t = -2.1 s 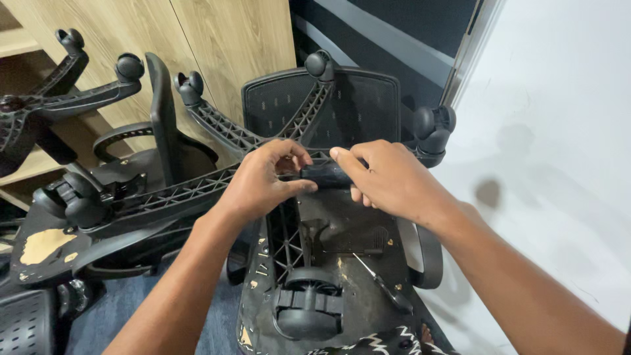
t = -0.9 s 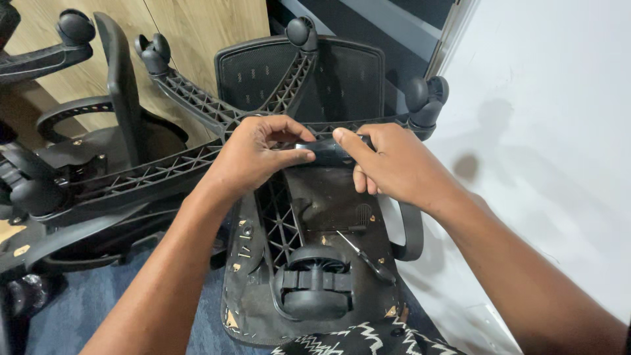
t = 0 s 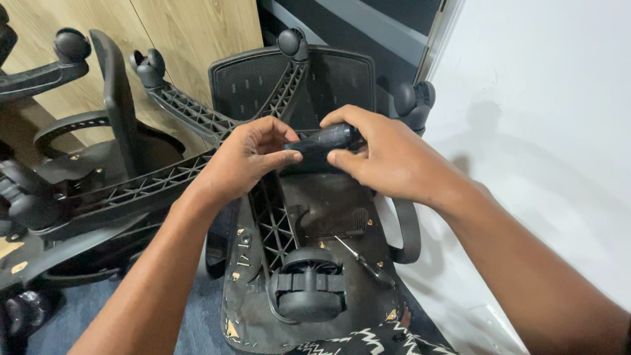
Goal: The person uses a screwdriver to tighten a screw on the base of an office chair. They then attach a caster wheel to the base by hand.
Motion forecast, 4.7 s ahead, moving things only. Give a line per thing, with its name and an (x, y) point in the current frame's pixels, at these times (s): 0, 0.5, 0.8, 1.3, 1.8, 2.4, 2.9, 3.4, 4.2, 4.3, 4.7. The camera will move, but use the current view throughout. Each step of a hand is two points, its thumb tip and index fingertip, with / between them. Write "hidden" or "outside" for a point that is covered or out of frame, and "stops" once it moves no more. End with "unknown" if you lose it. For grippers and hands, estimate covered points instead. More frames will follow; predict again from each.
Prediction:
black-handled screwdriver: (315, 142) (317, 141) (314, 143) (315, 138) (317, 138) (315, 138) (318, 131) (317, 137) (306, 142) stops
left hand: (299, 158)/(296, 146) (303, 156)/(303, 141) (313, 165)/(307, 135) (303, 162)/(304, 138) (304, 154)/(304, 135) (307, 158)/(303, 135) (301, 149)/(303, 137) (301, 153)/(303, 140) (301, 167)/(295, 136) (299, 158)/(291, 140) (295, 169)/(293, 132)
right hand: (328, 156)/(325, 124) (316, 148)/(325, 113) (330, 137)/(344, 154) (330, 149)/(328, 132) (331, 149)/(330, 127) (326, 147)/(325, 126) (332, 145)/(331, 111) (316, 152)/(326, 116) (319, 140)/(333, 142) (316, 136)/(337, 153) (312, 149)/(301, 127)

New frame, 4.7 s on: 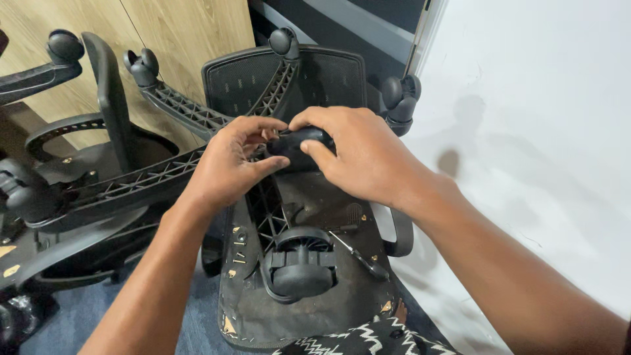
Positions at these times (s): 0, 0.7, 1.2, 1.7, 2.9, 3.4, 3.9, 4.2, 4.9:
black-handled screwdriver: (290, 141) (278, 143) (277, 134) (283, 127) (280, 143) (330, 99) (353, 111) (355, 114) (378, 108)
left hand: (284, 166)/(281, 131) (282, 155)/(273, 137) (277, 158)/(266, 135) (276, 157)/(270, 133) (279, 165)/(280, 134) (312, 139)/(299, 102) (338, 135)/(331, 119) (345, 140)/(342, 113) (368, 131)/(369, 107)
right hand: (297, 143)/(286, 122) (279, 149)/(280, 126) (282, 141)/(271, 115) (280, 132)/(279, 108) (282, 143)/(295, 141) (341, 80)/(353, 86) (357, 102)/(368, 104) (361, 95)/(401, 124) (386, 116)/(396, 92)

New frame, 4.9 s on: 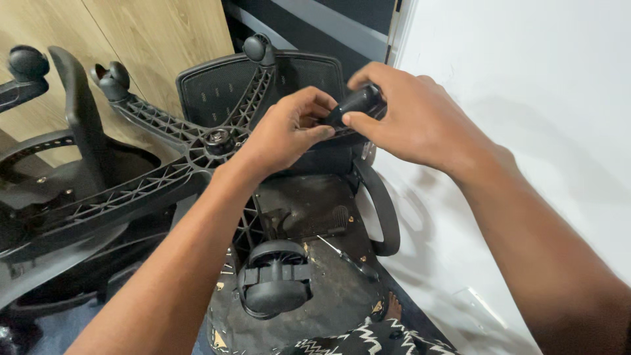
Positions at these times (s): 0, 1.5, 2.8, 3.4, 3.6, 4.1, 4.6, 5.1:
black-handled screwdriver: (343, 110) (319, 122) (266, 118) (238, 165) (234, 180) (250, 176) (269, 229) (268, 229)
black five-arm chair base with casters: (221, 150) (236, 152) (211, 156) (217, 156) (214, 156) (206, 156) stops
left hand: (336, 133)/(336, 109) (312, 151)/(309, 135) (272, 259)/(223, 209) (219, 276)/(195, 207) (206, 273)/(187, 212) (223, 203)/(241, 211) (242, 198)/(244, 195) (241, 197)/(244, 191)
right hand: (350, 119)/(360, 93) (316, 144)/(318, 123) (276, 84)/(293, 89) (260, 148)/(256, 136) (255, 166)/(252, 152) (265, 172)/(289, 160) (271, 254)/(283, 249) (263, 274)/(278, 246)

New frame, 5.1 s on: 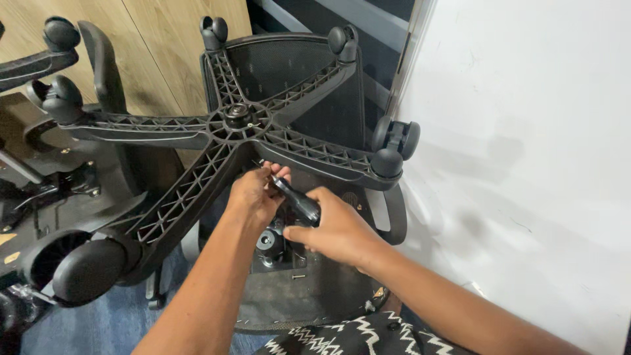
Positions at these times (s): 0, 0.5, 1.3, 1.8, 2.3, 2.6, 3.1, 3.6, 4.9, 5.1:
black-handled screwdriver: (294, 198) (289, 189) (291, 190) (293, 174) (287, 180) (291, 190) (294, 189) (291, 187) (297, 190) (295, 184)
left hand: (267, 169)/(270, 164) (267, 162)/(271, 162) (266, 163)/(272, 164) (268, 159)/(274, 160) (264, 156)/(270, 158) (265, 161)/(274, 165) stops
right hand: (291, 234)/(305, 213) (280, 205)/(293, 217) (286, 210)/(296, 204) (282, 190)/(294, 193) (294, 168)/(293, 205) (289, 201)/(308, 200) (287, 216)/(305, 203) (279, 198)/(299, 213) (295, 214)/(315, 190) (299, 174)/(290, 203)

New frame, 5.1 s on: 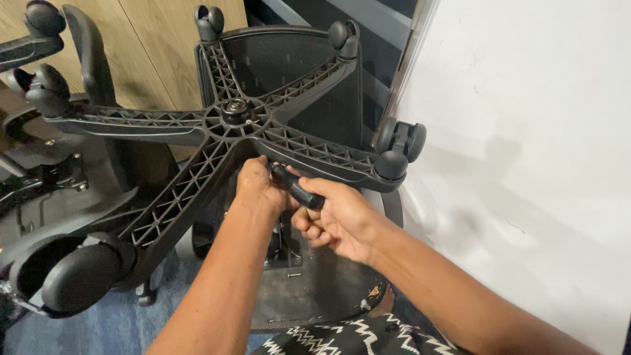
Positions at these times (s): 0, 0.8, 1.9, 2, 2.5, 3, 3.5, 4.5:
left hand: (265, 162)/(274, 166) (261, 160)/(267, 159) (257, 156)/(273, 147) (257, 156)/(272, 148) (262, 161)/(266, 155) (267, 156)/(274, 149) (263, 159)/(270, 152) (264, 163)/(270, 156)
right hand: (299, 177)/(289, 205) (289, 222)/(308, 219) (293, 209)/(306, 219) (295, 221)/(319, 202) (294, 206)/(308, 212) (303, 190)/(292, 209) (301, 189)/(291, 210) (309, 212)/(316, 217)

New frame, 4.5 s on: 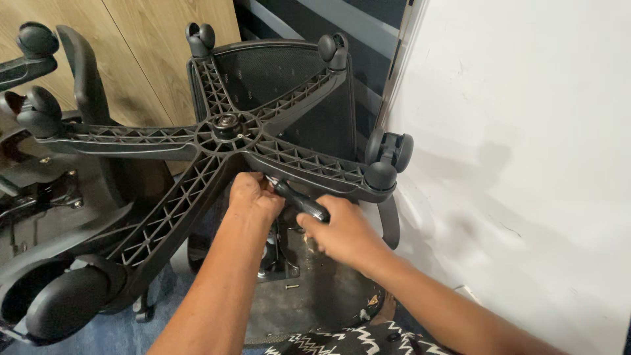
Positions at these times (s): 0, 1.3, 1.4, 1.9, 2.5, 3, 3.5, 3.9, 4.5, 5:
left hand: (259, 173)/(265, 165) (262, 170)/(268, 166) (259, 172)/(267, 167) (262, 171)/(274, 164) (264, 168)/(275, 160) (263, 172)/(271, 164) (264, 170)/(267, 164) (266, 164)/(260, 166) (263, 159)/(258, 164) (258, 161)/(266, 160)
right hand: (303, 222)/(311, 226) (292, 219)/(301, 229) (288, 238)/(313, 219) (295, 208)/(290, 233) (301, 198)/(289, 223) (298, 203)/(287, 220) (294, 213)/(290, 236) (300, 232)/(314, 220) (312, 201)/(295, 220) (318, 203)/(306, 217)

